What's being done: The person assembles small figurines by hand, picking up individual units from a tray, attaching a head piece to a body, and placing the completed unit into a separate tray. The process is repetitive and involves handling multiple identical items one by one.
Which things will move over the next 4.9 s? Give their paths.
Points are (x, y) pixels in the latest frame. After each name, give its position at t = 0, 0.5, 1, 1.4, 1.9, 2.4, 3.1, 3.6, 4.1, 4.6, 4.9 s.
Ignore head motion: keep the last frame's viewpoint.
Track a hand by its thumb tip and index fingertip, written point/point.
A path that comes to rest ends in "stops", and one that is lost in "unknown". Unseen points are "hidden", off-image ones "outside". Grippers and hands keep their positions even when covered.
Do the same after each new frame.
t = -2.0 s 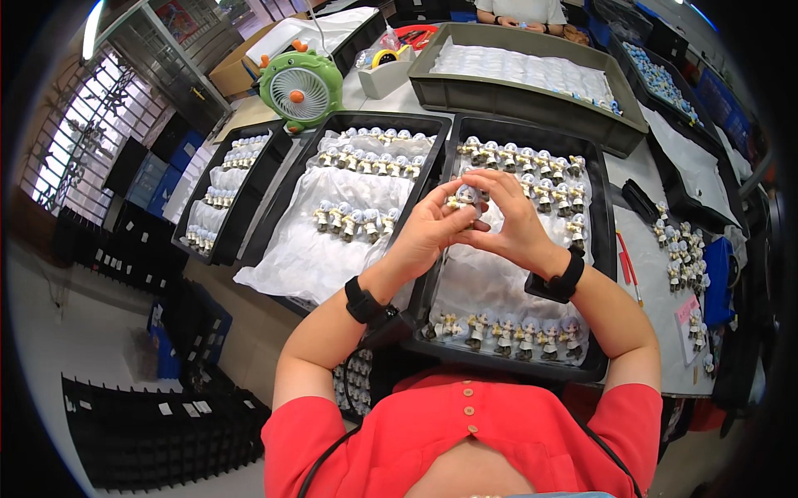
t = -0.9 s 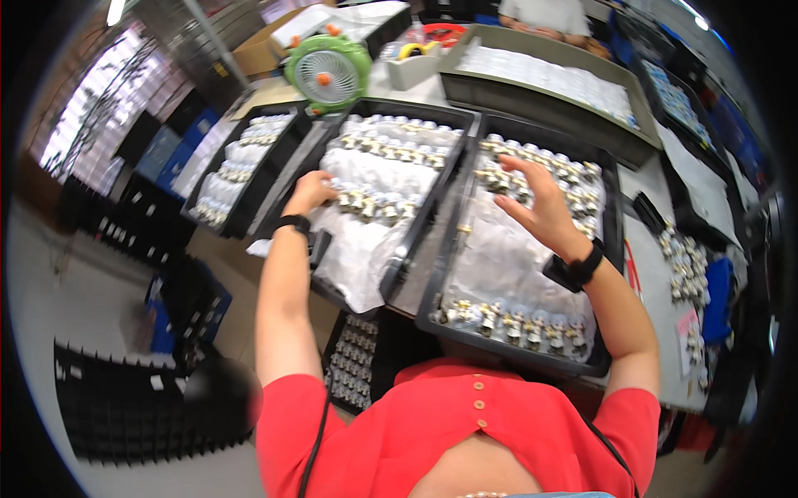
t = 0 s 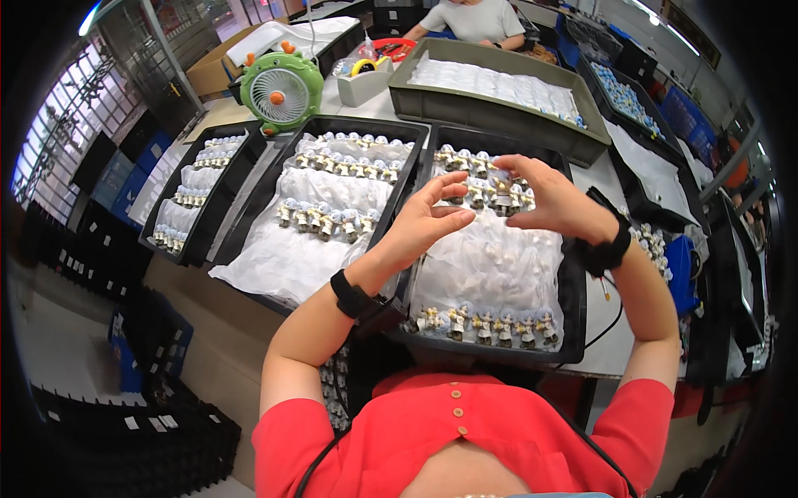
small blue-haired figurine: (504, 195) (462, 187) (457, 198) (464, 194) (467, 200) (466, 202) (460, 198) (445, 190) (449, 188) (316, 151) (274, 190)
left hand: (471, 214)/(466, 178) (462, 216)/(453, 171) (458, 219)/(446, 185) (448, 201)/(448, 176) (454, 205)/(460, 190) (447, 196)/(460, 187) (443, 194)/(452, 180) (431, 184)/(430, 176) (447, 199)/(438, 174) (321, 163)/(313, 143) (272, 191)/(274, 179)
right hand: (516, 221)/(502, 170) (459, 222)/(463, 169) (458, 232)/(455, 181) (461, 234)/(474, 165) (455, 240)/(473, 164) (450, 245)/(471, 158) (449, 242)/(471, 159) (454, 230)/(468, 198) (458, 226)/(465, 181) (461, 220)/(461, 179) (458, 219)/(458, 179)

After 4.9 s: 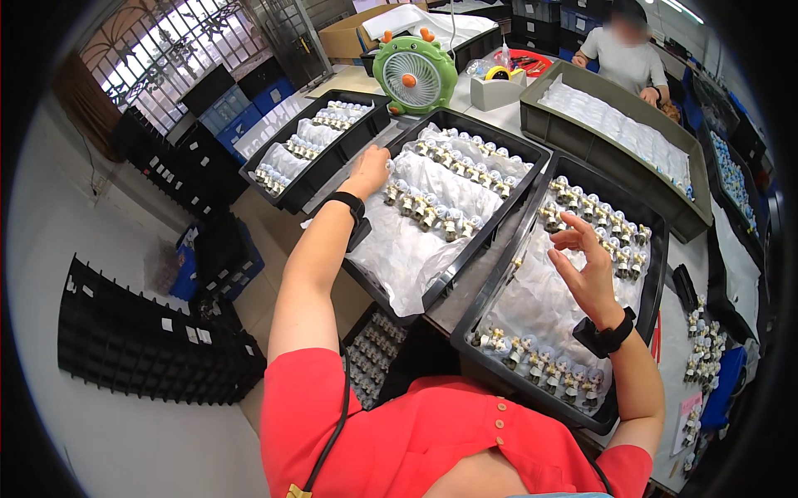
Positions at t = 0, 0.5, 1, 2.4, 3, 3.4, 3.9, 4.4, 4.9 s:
small blue-haired figurine: (385, 167) (390, 193) (385, 183) stops
small blue-haired figurine: (517, 352) (517, 352) (516, 350) (559, 234) stops
left hand: (382, 168)/(387, 157) (384, 175)/(388, 172) (501, 193)/(509, 176) (553, 224)/(561, 205) (547, 214)/(562, 203) (551, 222)/(564, 213) (552, 221)/(571, 220) stops
right hand: (552, 252)/(564, 214) (554, 254)/(556, 224) (523, 360)/(518, 328) (554, 263)/(575, 200) (547, 265)/(567, 208) (549, 265)/(578, 207) (544, 268)/(584, 201) stops

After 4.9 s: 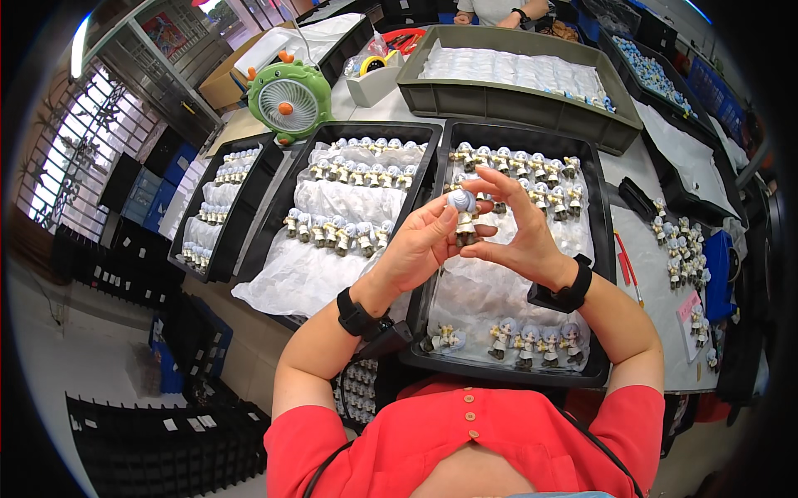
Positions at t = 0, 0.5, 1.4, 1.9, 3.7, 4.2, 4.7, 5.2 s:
small blue-haired figurine: (463, 217) (464, 215) (461, 219) (350, 247) (259, 308) (307, 299) (373, 274) (368, 270)
white tissue liner sheet: (312, 264) (312, 264) (312, 264) (312, 264) (304, 299) (332, 226) (339, 223) (347, 214)
left hand: (451, 202)/(479, 190) (452, 203)/(477, 188) (467, 224)/(466, 188) (370, 251)/(367, 223) (282, 308)/(280, 286) (329, 301)/(330, 279) (390, 271)/(382, 264) (321, 248)/(312, 223)
right hand: (465, 255)/(478, 168) (475, 230)/(481, 164) (484, 215)/(474, 196) (486, 216)/(477, 205) (368, 323)/(344, 312) (399, 174)/(396, 173) (402, 175)/(406, 169) (401, 180)/(403, 173)

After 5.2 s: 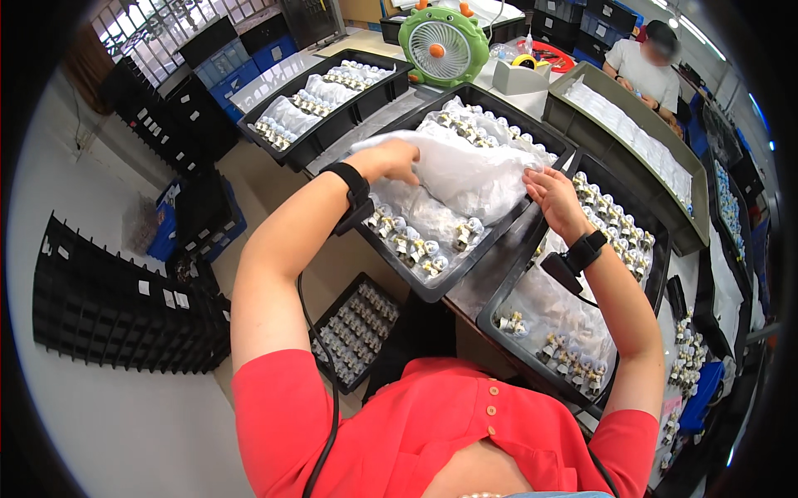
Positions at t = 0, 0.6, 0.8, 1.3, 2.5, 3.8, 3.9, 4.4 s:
small blue-haired figurine: (511, 324) (511, 324) (511, 324) (516, 318) (575, 238) (575, 233) stops
white tissue liner sheet: (466, 172) (476, 175) (488, 184) (448, 189) stops
left hand: (418, 188)/(418, 162) (437, 171)/(428, 148) (461, 177)/(458, 157) (586, 230)/(586, 217) (574, 240)/(576, 221) (570, 220)/(568, 213) (569, 218)/(569, 212) (574, 226)/(580, 214)
right hand: (530, 172)/(531, 167) (566, 192)/(559, 183) (578, 244)/(572, 228) (525, 336)/(513, 303) (583, 247)/(592, 216) (564, 265)/(582, 213) (564, 264)/(581, 213) (570, 260)/(603, 212)

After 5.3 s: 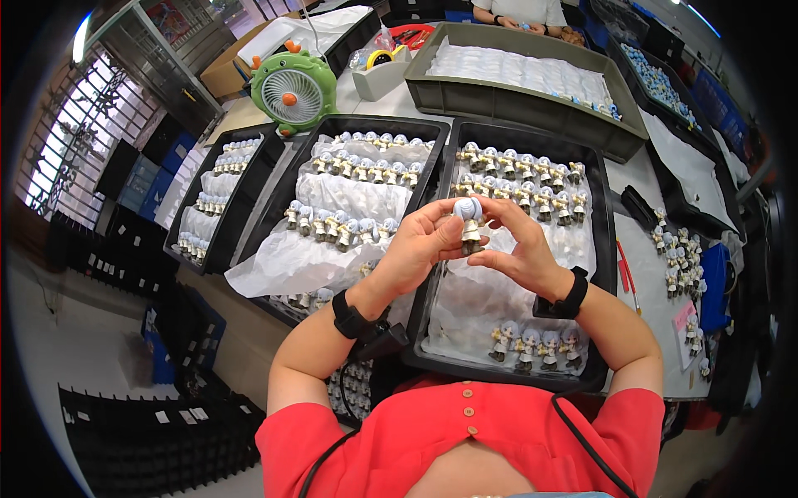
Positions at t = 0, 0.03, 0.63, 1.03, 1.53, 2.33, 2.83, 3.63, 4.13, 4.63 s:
small blue-haired figurine: (469, 224) (468, 225) (463, 215) (427, 288) (342, 284) (348, 270) stops
small blue-haired figurine: (503, 340) (503, 340) (503, 340) (503, 340) (503, 340) (503, 340) (494, 322) (480, 239) stops
white tissue liner sheet: (312, 255) (312, 255) (312, 255) (312, 255) (312, 248) (324, 217) (328, 241) stops
left hand: (458, 217)/(472, 201) (457, 216)/(471, 202) (449, 208)/(457, 193) (449, 309)/(456, 289) (350, 287)/(353, 251) (344, 256)/(347, 224) (456, 254)/(466, 225) (474, 225)/(488, 209) (467, 219)/(485, 205) (468, 219)/(480, 205)
right hand: (472, 263)/(474, 199) (472, 263)/(474, 198) (474, 248)/(486, 229) (485, 238)/(486, 232) (479, 242)/(482, 236) (476, 254)/(475, 248) (503, 330)/(481, 303) (491, 242)/(480, 190) (494, 232)/(482, 186) (496, 231)/(478, 190)

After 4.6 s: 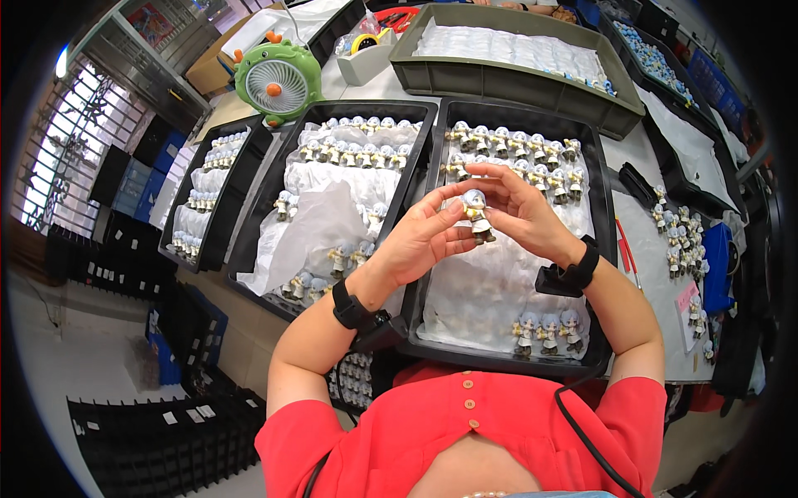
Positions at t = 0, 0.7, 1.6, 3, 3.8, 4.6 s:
small blue-haired figurine: (476, 215) (474, 221) (469, 222) (474, 219) (471, 214) (336, 295)
left hand: (458, 200)/(472, 185) (455, 196)/(470, 197) (448, 194)/(466, 199) (460, 213)/(483, 206) (460, 211)/(473, 185) (341, 292)/(348, 284)
right hand: (489, 211)/(468, 170) (485, 217)/(462, 177) (482, 219)/(459, 192) (492, 188)/(475, 192) (482, 223)/(480, 191) (484, 213)/(481, 176)

